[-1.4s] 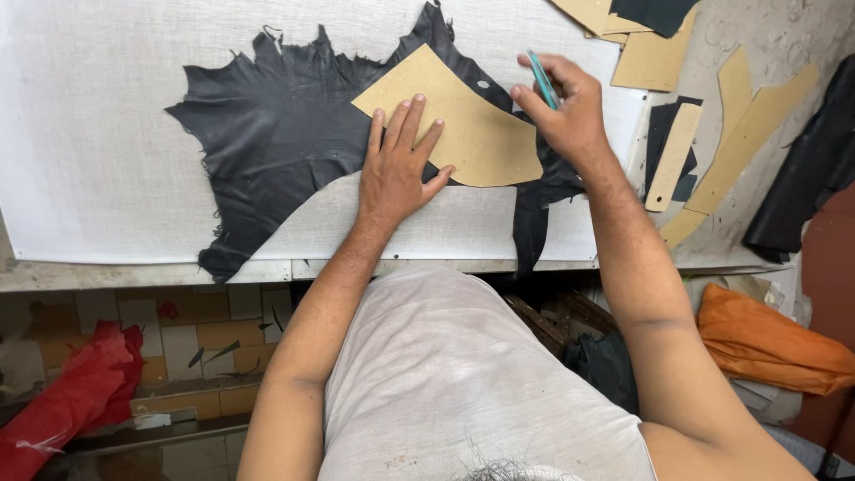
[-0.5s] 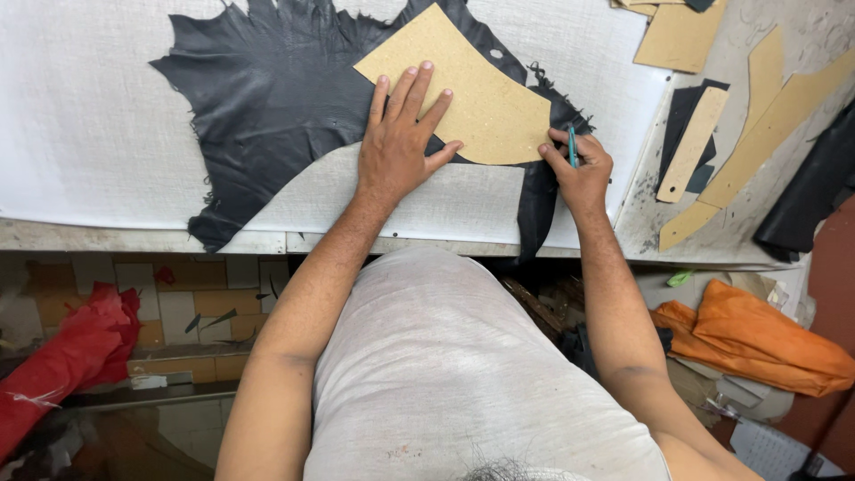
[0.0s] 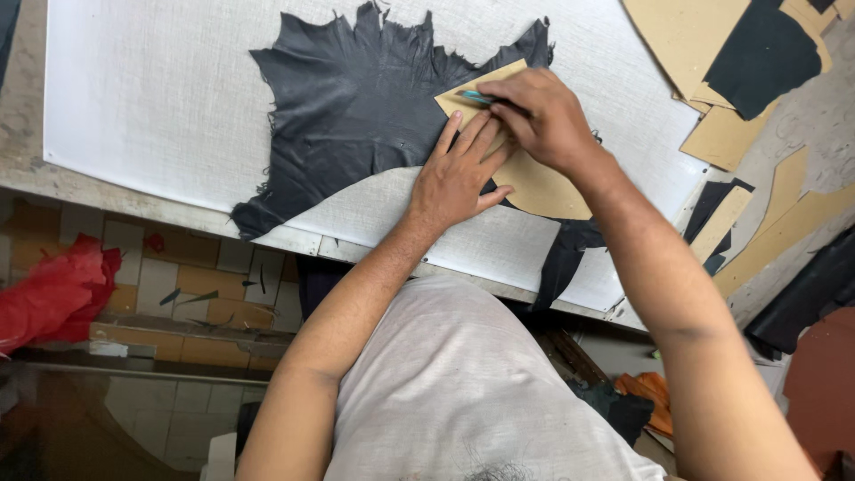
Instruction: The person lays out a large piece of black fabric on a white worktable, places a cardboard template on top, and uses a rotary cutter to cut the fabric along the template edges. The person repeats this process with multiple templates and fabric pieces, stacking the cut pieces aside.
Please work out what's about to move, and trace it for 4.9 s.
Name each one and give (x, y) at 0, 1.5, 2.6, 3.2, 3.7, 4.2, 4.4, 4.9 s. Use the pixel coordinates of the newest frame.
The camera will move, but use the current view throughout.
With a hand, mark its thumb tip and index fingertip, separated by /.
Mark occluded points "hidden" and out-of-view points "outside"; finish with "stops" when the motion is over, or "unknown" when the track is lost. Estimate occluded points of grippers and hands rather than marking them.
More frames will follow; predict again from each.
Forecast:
teal cutter knife: (477, 98) (638, 179) hidden hidden (608, 191) (598, 215) (594, 224) (584, 247)
wide curved cardboard template: (514, 150) (593, 153) (666, 204) (684, 207) (682, 204) (694, 224) (692, 224) (786, 216)
left hand: (512, 191)/(510, 140) (516, 184)/(518, 145) (527, 149)/(579, 168) (532, 143)/(584, 168) (524, 140)/(593, 164) (534, 139)/(594, 168) (540, 140)/(590, 160) (536, 141)/(571, 104)
right hand: (498, 109)/(490, 87) (642, 190)/(640, 179) (538, 209)/(534, 188) (635, 233)/(628, 225) (602, 194)/(612, 179) (597, 242)/(603, 223) (593, 245)/(604, 229) (579, 238)/(585, 226)

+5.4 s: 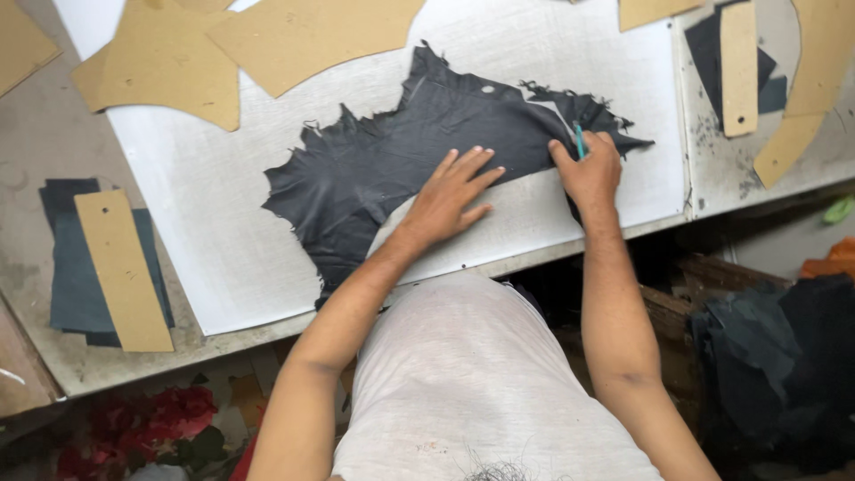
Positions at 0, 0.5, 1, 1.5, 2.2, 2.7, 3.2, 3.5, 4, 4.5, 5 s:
teal cutter knife: (580, 140) (493, 73) (438, 150) (397, 81) (695, 245) (732, 222) (740, 155) (641, 176) (690, 206) (710, 158) (806, 144)
wide curved cardboard template: (414, 41) outside outside (253, 68) (441, 68) (441, 68) (441, 68) (441, 68) (441, 68) hidden hidden
large ragged black leather hide: (354, 180) (310, 200) (310, 200) (310, 200) (437, 169) (480, 164) (450, 181) (448, 177) (437, 189) (439, 194) (450, 193)
curved dark leather panel: hidden (355, 15) (308, 56) (302, 50) (525, 37) stops
angular cardboard template: (167, 64) (167, 64) (167, 64) (157, 32) (313, 51) hidden hidden hidden hidden hidden hidden
left hand: (488, 205)/(498, 165) (328, 41)/outside (330, 107)/(295, 77) (219, 93)/(207, 67) (542, 110)/(549, 101) (614, 104)/(605, 98) (512, 103)/(501, 93) (543, 82)/(523, 85) (540, 158)/(531, 147) (594, 216)/(574, 176) (718, 247)/(706, 170)
right hand: (555, 141)/(570, 141) (468, 54)/(491, 8) (405, 136)/(413, 104) (357, 86)/(359, 62) (663, 227)/(669, 223) (687, 223)/(706, 201) (699, 149)/(703, 145) (630, 172)/(639, 163) (657, 205)/(662, 207) (680, 167)/(709, 148) (764, 145)/(780, 140)

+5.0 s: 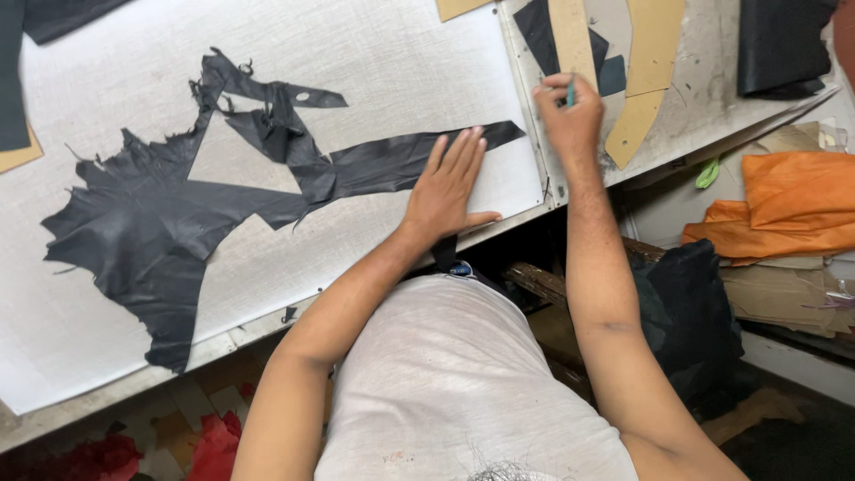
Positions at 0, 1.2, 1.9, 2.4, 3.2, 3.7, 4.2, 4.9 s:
teal cutter knife: (570, 94) (558, 91) (470, 166) (366, 186) (435, 143) (309, 73) hidden hidden
large ragged black leather hide: (144, 227) (99, 206) (124, 234) stops
narrow cardboard template with hole: (573, 43) (437, 83) (349, 170) (359, 170) (316, 193) (326, 187) (342, 182) (372, 184)
left hand: (503, 218)/(476, 139) (185, 217)/(177, 189) (327, 197)/(332, 179) (331, 180)/(336, 173) (405, 219)/(390, 176) (436, 224)/(399, 172) (435, 224)/(400, 177) (424, 180)/(428, 152)
right hand: (536, 101)/(549, 93) (525, 91)/(525, 84) (444, 163)/(447, 150) (384, 191)/(369, 174) (430, 151)/(413, 137) (327, 128)/(306, 139) (412, 147)/(393, 138) (466, 194)/(459, 170)

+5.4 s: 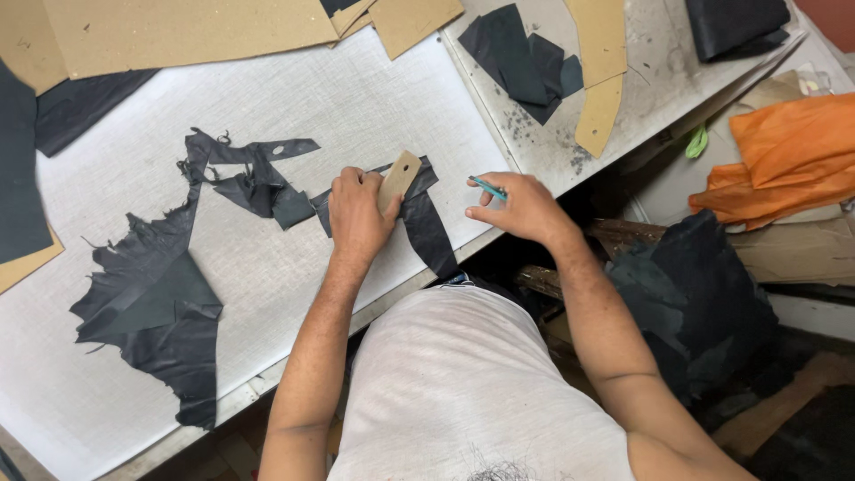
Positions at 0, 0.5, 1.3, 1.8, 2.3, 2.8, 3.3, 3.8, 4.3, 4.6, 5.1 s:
teal cutter knife: (490, 190) (581, 66) (312, 128) (377, 170) (424, 135) (477, 96) (368, 201) (416, 215) (583, 27) (583, 26) (278, 202)
large ragged black leather hide: (154, 301) (154, 301) (138, 311) (179, 269) (111, 146) (233, 188) (245, 188) (266, 196) (258, 213) (260, 217) (245, 196)
narrow cardboard template with hole: (395, 184) (502, 60) (460, 27) (460, 27) (460, 27) (460, 27) (460, 27) (460, 27) outside (494, 10) (119, 342)
black leather strip: (414, 180) (494, 111) outside stops
left hand: (401, 202)/(381, 183) (381, 159)/(341, 125) (210, 312)/(203, 305) (212, 333)/(214, 348) outside (196, 271)/(171, 263) (179, 292)/(143, 292) (349, 238)/(278, 203) (293, 298)/(216, 271) (260, 316)/(197, 304) (250, 304)/(231, 289)
right hand: (476, 215)/(475, 186) (523, 86)/(540, 51) (292, 145)/(289, 136) (381, 197)/(379, 186) (414, 35)/(410, 14) (474, 126)/(473, 94) (354, 209)/(351, 192) (402, 228)/(400, 218) (552, 27)/(574, 20) (548, 14)/(563, 8) (266, 219)/(258, 199)

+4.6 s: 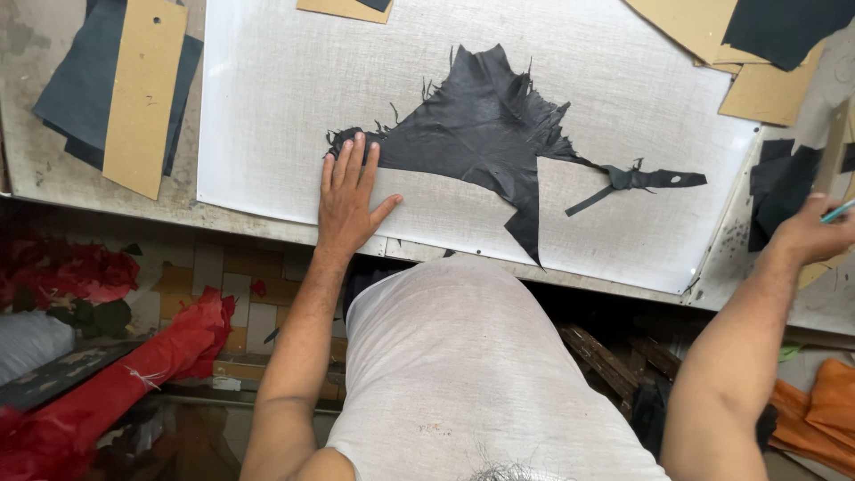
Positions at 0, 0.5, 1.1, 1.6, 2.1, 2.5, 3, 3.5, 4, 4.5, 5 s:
teal cutter knife: (836, 212) (517, 130) (534, 143) (546, 153) (416, 122) (376, 47) (393, 113) (529, 128) (586, 183) (650, 322) (695, 274)
large ragged black leather hide: (478, 127) (482, 101) (482, 101) (482, 101) (482, 101) (482, 101) (482, 101) (482, 101) (482, 101) (605, 264) hidden
narrow cardboard template with hole: (832, 150) (438, 141) (457, 139) (451, 138) (440, 145) (454, 145) (438, 137) (453, 141) (465, 163) (496, 172) (606, 232)
black leather strip: hidden hidden hidden hidden hidden hidden hidden (413, 162) (541, 164) (564, 163) (651, 215)
left hand: (403, 198)/(373, 146) (406, 182)/(407, 158) (408, 149)/(414, 147) (404, 146)/(423, 133) (481, 201)/(463, 157) (484, 203)/(465, 157) (474, 199)/(456, 158) (500, 182)/(500, 147) (480, 184)/(494, 153) (496, 194)/(489, 138) (622, 243)/(626, 226)
right hand: (818, 181)/(834, 187) (496, 135)/(508, 115) (452, 177)/(437, 159) (566, 162)/(550, 151) (458, 133)/(438, 117) (410, 102)/(388, 112) (442, 132)/(418, 117) (531, 153)/(533, 129) (561, 194)/(569, 169) (619, 328)/(620, 326) (628, 248)/(644, 228)

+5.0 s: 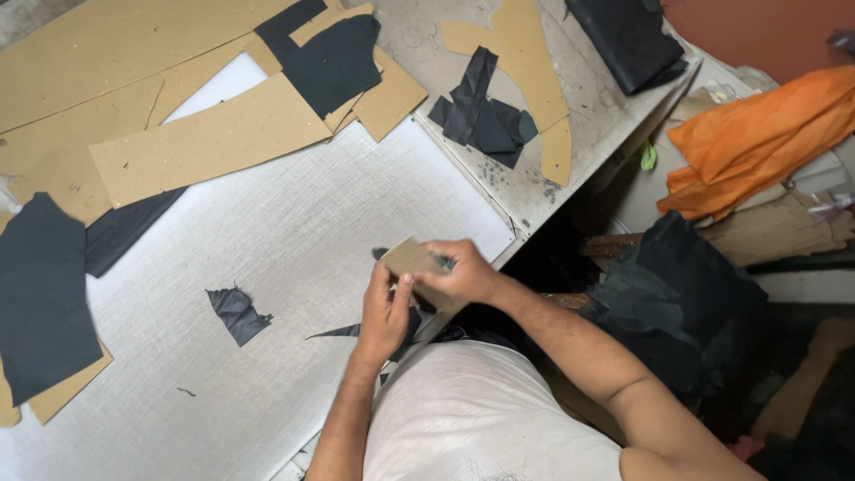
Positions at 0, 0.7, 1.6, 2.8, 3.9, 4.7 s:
teal cutter knife: (445, 263) (472, 125) stops
narrow cardboard template with hole: (414, 263) (499, 121) stops
black leather strip: (387, 257) (423, 111) stops
small ragged black leather scrap: (238, 315) (260, 277) hidden hidden hidden hidden
squarish ragged black leather piece: hidden hidden hidden (394, 240) (292, 281) (316, 223)
left hand: (408, 278)/(404, 260) (232, 318)/(221, 317) unknown
right hand: (422, 270)/(418, 246) (423, 158)/(428, 118) (543, 316)/(545, 303) (414, 221)/(409, 207) (365, 282)/(371, 268) (365, 278)/(347, 274)

